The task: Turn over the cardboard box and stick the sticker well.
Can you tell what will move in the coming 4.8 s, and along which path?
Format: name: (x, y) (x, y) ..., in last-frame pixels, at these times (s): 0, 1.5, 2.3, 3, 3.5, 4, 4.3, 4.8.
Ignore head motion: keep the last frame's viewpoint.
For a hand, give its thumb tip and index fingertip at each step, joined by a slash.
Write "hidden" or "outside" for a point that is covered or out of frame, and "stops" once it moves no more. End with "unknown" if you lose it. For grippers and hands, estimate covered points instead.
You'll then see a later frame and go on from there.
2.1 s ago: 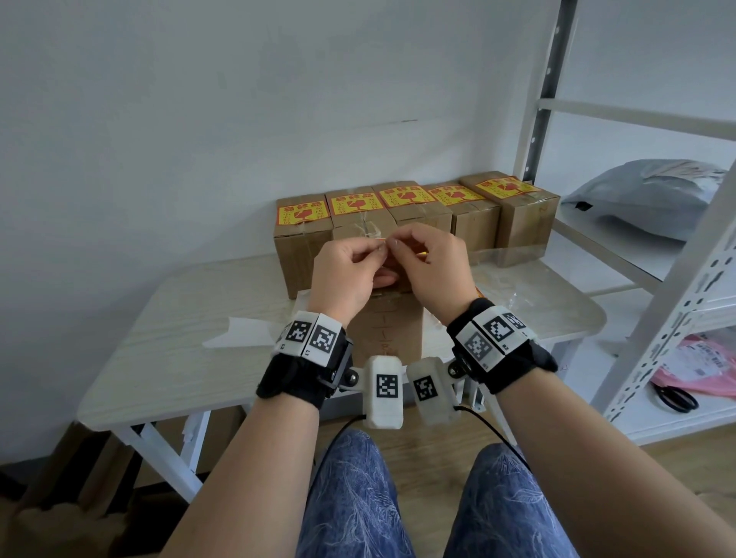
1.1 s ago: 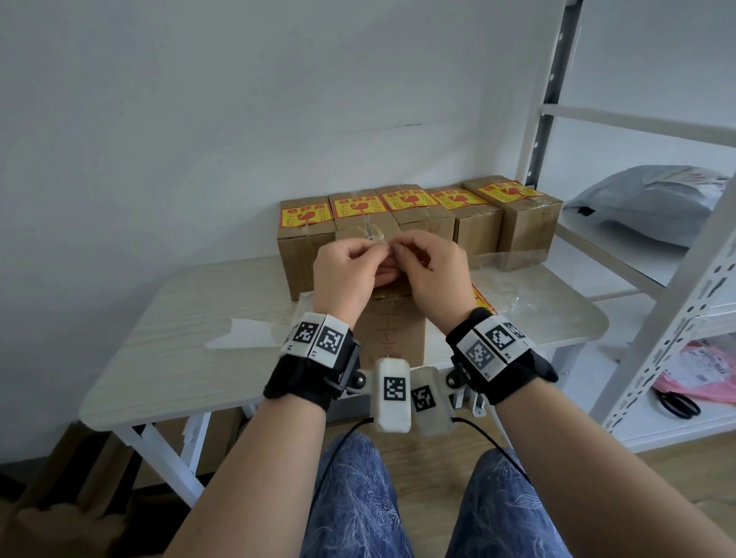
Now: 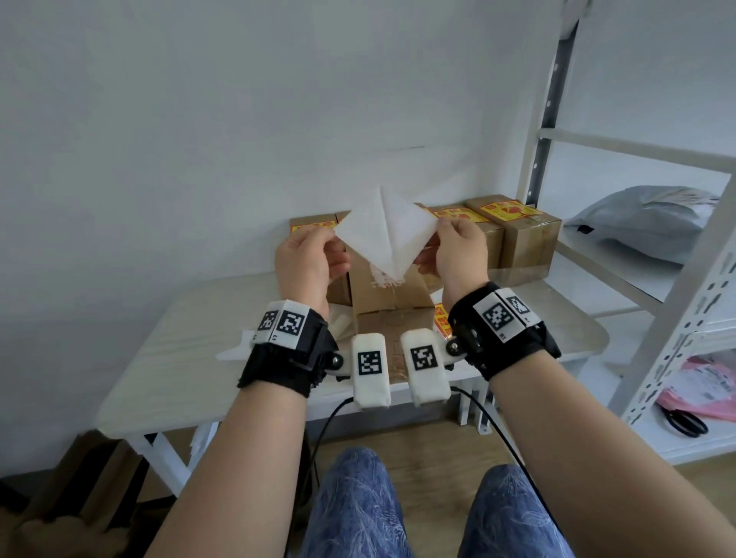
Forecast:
yellow and red fragile sticker: (405, 232) (379, 240) (386, 264) (381, 266) (380, 270) (380, 271) (382, 272) (383, 260)
left hand: (328, 236)/(334, 236) (359, 248)/(371, 260) (368, 261)/(357, 287) (359, 267)/(351, 288) (360, 267)/(358, 290) (355, 269)/(352, 292) (353, 264)/(355, 247) (352, 254)/(349, 253)
right hand: (447, 220)/(431, 229) (384, 209)/(376, 240) (422, 253)/(415, 237) (417, 256)/(405, 249) (415, 259)/(399, 257) (412, 265)/(401, 255) (410, 264)/(402, 249) (398, 250)/(415, 253)

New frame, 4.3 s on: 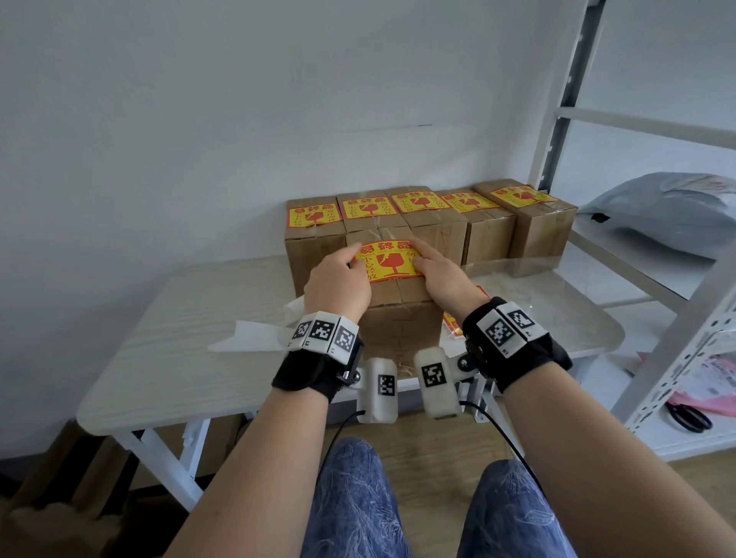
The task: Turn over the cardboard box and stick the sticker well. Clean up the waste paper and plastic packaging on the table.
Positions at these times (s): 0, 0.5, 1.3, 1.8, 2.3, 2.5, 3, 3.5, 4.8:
yellow and red fragile sticker: (388, 260) (389, 248) (207, 164) (232, 208) (256, 217) stops
brown cardboard box: (397, 304) (398, 290) (207, 201) (237, 228) (258, 246) (258, 248) (259, 254) stops
bunch of white backing papers: (255, 336) (255, 336) (255, 336) (255, 336) (255, 336) (255, 336) (255, 336) (335, 315) (390, 299)
left hand: (357, 251)/(359, 232) (356, 240)/(352, 240) (205, 193)/(181, 167) (241, 236)/(224, 215) (261, 237)/(233, 223) (261, 231)/(235, 225) (276, 296)/(225, 295) (335, 326)/(279, 295) (387, 301)/(395, 302)
right hand: (418, 253)/(409, 236) (407, 238)/(424, 240) (214, 233)/(226, 176) (249, 263)/(243, 208) (259, 265)/(261, 231) (264, 261)/(259, 230) (344, 244)/(352, 236) (365, 299)/(398, 295) (453, 275)/(458, 247)

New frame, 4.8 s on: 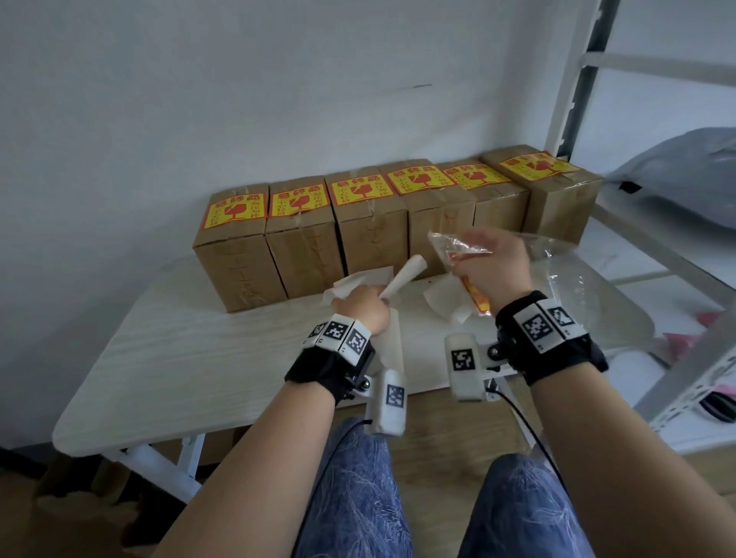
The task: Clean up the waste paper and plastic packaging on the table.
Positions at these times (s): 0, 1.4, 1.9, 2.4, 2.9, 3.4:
bunch of white backing papers: (382, 297) (389, 321) (383, 316) (404, 304) (409, 289) (412, 284)
clear plastic bag of stickers: (506, 276) (544, 308) stops
left hand: (381, 296)/(391, 295) (388, 319)/(361, 306) (352, 331)/(349, 330) (374, 307)/(373, 301) (401, 315)/(390, 295) (379, 316)/(361, 294)
right hand: (455, 266)/(459, 233) (433, 297)/(414, 292) (397, 358)/(426, 300) (451, 319)/(452, 313) (432, 296)/(428, 297) (426, 275)/(430, 271)

